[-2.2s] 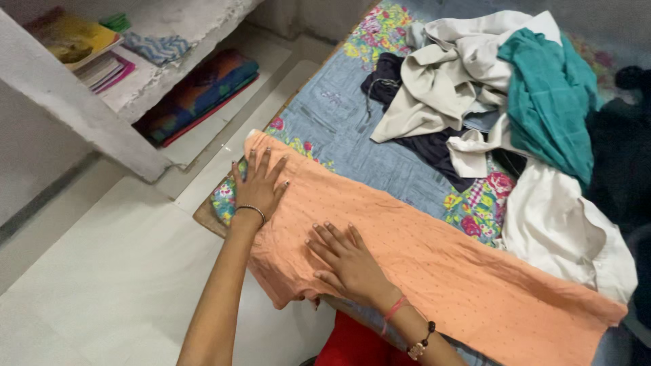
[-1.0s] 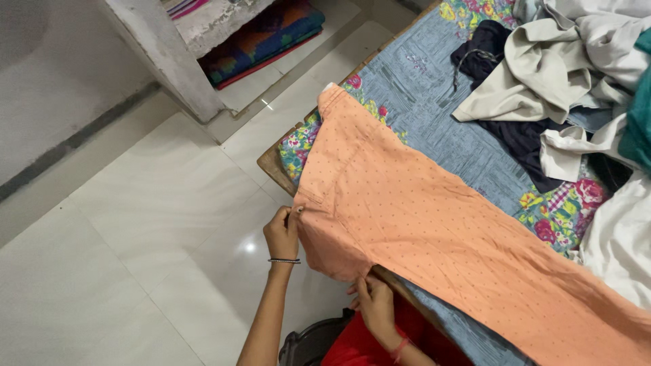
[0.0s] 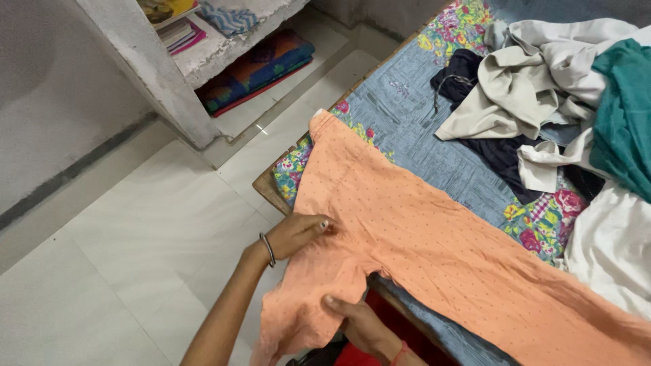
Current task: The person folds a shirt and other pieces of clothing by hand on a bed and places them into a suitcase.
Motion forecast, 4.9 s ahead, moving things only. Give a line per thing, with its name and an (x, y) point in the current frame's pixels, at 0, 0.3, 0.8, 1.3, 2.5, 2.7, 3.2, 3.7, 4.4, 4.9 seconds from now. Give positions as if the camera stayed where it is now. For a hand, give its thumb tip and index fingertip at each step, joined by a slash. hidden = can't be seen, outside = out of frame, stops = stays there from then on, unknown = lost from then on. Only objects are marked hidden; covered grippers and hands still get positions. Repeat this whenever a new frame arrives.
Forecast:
peach dotted shirt: (458, 259) (475, 264) (469, 261) (463, 267) (445, 267) (444, 267) (437, 267) (429, 262) (454, 272) (477, 274)
left hand: (327, 225)/(335, 227) (338, 191)/(330, 205) (344, 208)/(336, 202) (380, 223)/(386, 204) (431, 280)/(440, 236) (426, 270)/(438, 239) (434, 253)/(434, 244) (427, 268)/(441, 232) (412, 283)/(429, 248) (352, 205)/(343, 192)
right hand: (330, 296)/(320, 292) (449, 248)/(405, 221) (528, 282)/(488, 268) (483, 288)/(510, 273) (540, 358)/(587, 335) (569, 353)/(591, 336) (619, 352)/(643, 350) (606, 339)/(628, 338) (564, 331)/(605, 316) (408, 279)/(407, 244)

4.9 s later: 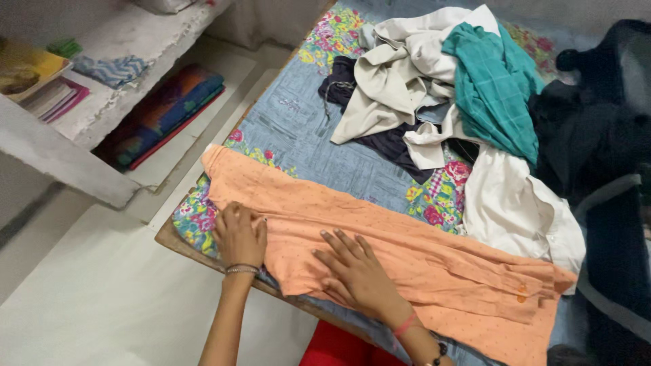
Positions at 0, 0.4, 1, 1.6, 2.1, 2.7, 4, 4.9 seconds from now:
peach dotted shirt: (387, 259) (381, 254) (396, 263) (434, 276) (452, 288) (449, 291) (397, 236) (389, 229)
left hand: (265, 224)/(253, 214) (244, 208)/(193, 189) (281, 198)/(254, 158) (471, 327)/(483, 290) (426, 293)/(430, 257) (419, 274)/(414, 237) (324, 219)/(318, 186) (311, 239)/(308, 225)
right hand: (323, 284)/(315, 250) (291, 278)/(282, 253) (306, 264)/(302, 236) (481, 281)/(489, 275) (529, 307)/(542, 295) (492, 276)/(508, 253) (489, 227)/(531, 219) (455, 263)/(475, 244)

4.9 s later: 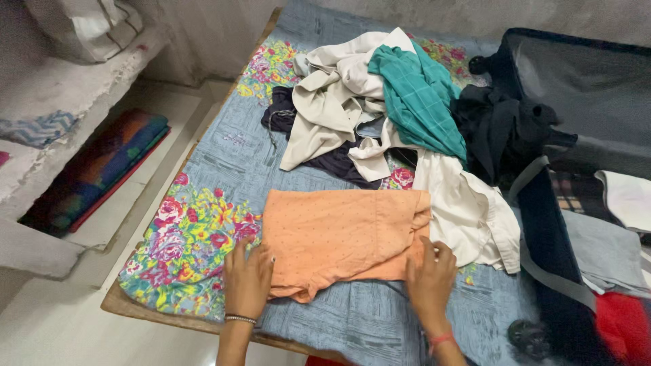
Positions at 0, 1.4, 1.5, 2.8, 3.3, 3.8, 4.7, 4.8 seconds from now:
peach dotted shirt: (344, 239) (334, 235) (335, 236) (349, 239) (357, 237) (363, 239) stops
left hand: (271, 264)/(266, 251) (276, 226)/(255, 203) (270, 239)/(250, 215) (363, 244)/(349, 205) (402, 243)/(389, 208) (410, 249)/(402, 212) (367, 248)/(357, 215) (367, 250)/(357, 216)
right hand: (408, 258)/(422, 237) (380, 207)/(398, 187) (377, 207)/(392, 184) (366, 250)/(361, 231) (387, 267)/(399, 240) (419, 242)/(409, 230) (369, 221)/(383, 198) (370, 222)/(384, 200)

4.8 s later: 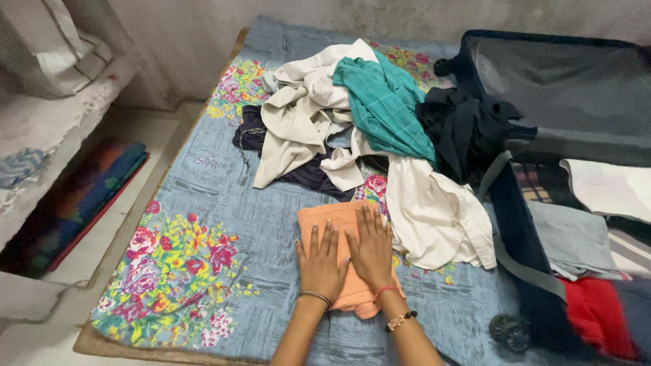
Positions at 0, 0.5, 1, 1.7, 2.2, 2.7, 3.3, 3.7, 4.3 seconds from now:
peach dotted shirt: (345, 254) (346, 255) (349, 252) (366, 244) (358, 257) stops
left hand: (347, 262)/(334, 229) (346, 261)/(332, 229) (345, 259)/(330, 227) (310, 260)/(315, 252) (332, 286)/(328, 268) (323, 297)/(313, 292) (358, 241)/(352, 219) (352, 267)/(316, 232) (349, 280)/(304, 255)
right hand: (348, 234)/(361, 210) (375, 234)/(395, 216) (372, 231)/(369, 230) (358, 278)/(351, 260) (386, 273)/(386, 256) (409, 287)/(408, 281) (372, 226)/(384, 205) (373, 264)/(401, 237) (388, 279)/(439, 260)

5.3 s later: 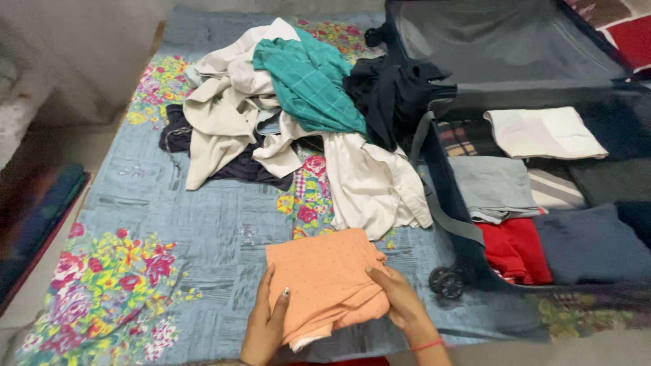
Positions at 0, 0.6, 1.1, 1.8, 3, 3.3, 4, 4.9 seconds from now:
peach dotted shirt: (325, 285) (546, 207) (569, 186) (570, 180) (543, 182) stops
black shirt: (392, 97) (392, 97) (392, 97) (392, 97) (392, 97) (392, 97) (368, 91) (340, 150)
left hand: (286, 293)/(272, 266) (521, 245)/(527, 182) (552, 218)/(548, 172) (565, 204)/(547, 153) (504, 195)/(499, 154) (431, 182)/(426, 135) (365, 130)/(365, 96) (311, 169)/(299, 148)
right hand: (368, 271)/(357, 265) (597, 208)/(590, 194) (603, 186)/(600, 177) (579, 173)/(594, 144) (499, 185)/(507, 154) (421, 168)/(430, 131) (367, 113)/(380, 70) (345, 144)/(364, 122)

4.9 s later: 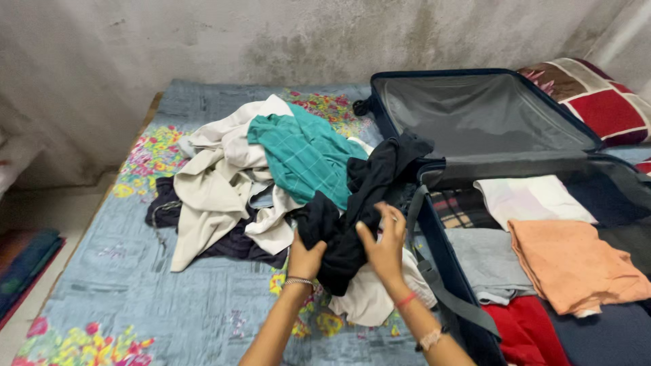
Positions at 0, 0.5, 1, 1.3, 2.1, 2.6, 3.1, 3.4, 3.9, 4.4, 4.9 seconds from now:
black shirt: (351, 224) (331, 300) (310, 360) outside (285, 339) (278, 345) (292, 351) (317, 317) (319, 293) outside (216, 320)
left hand: (322, 243)/(309, 220) (303, 295)/(270, 260) (251, 311)/(258, 303) outside outside outside outside/(257, 329) (194, 335)/(198, 322) (263, 317)/(249, 312) outside outside
right hand: (360, 224)/(379, 203) (336, 300)/(324, 284) (312, 336)/(298, 325) (303, 345)/(280, 312) outside/(265, 318) outside/(266, 327) (260, 365)/(254, 307) (347, 239)/(342, 225) (317, 305)/(317, 256) (294, 302)/(301, 295) (211, 214)/(198, 185)

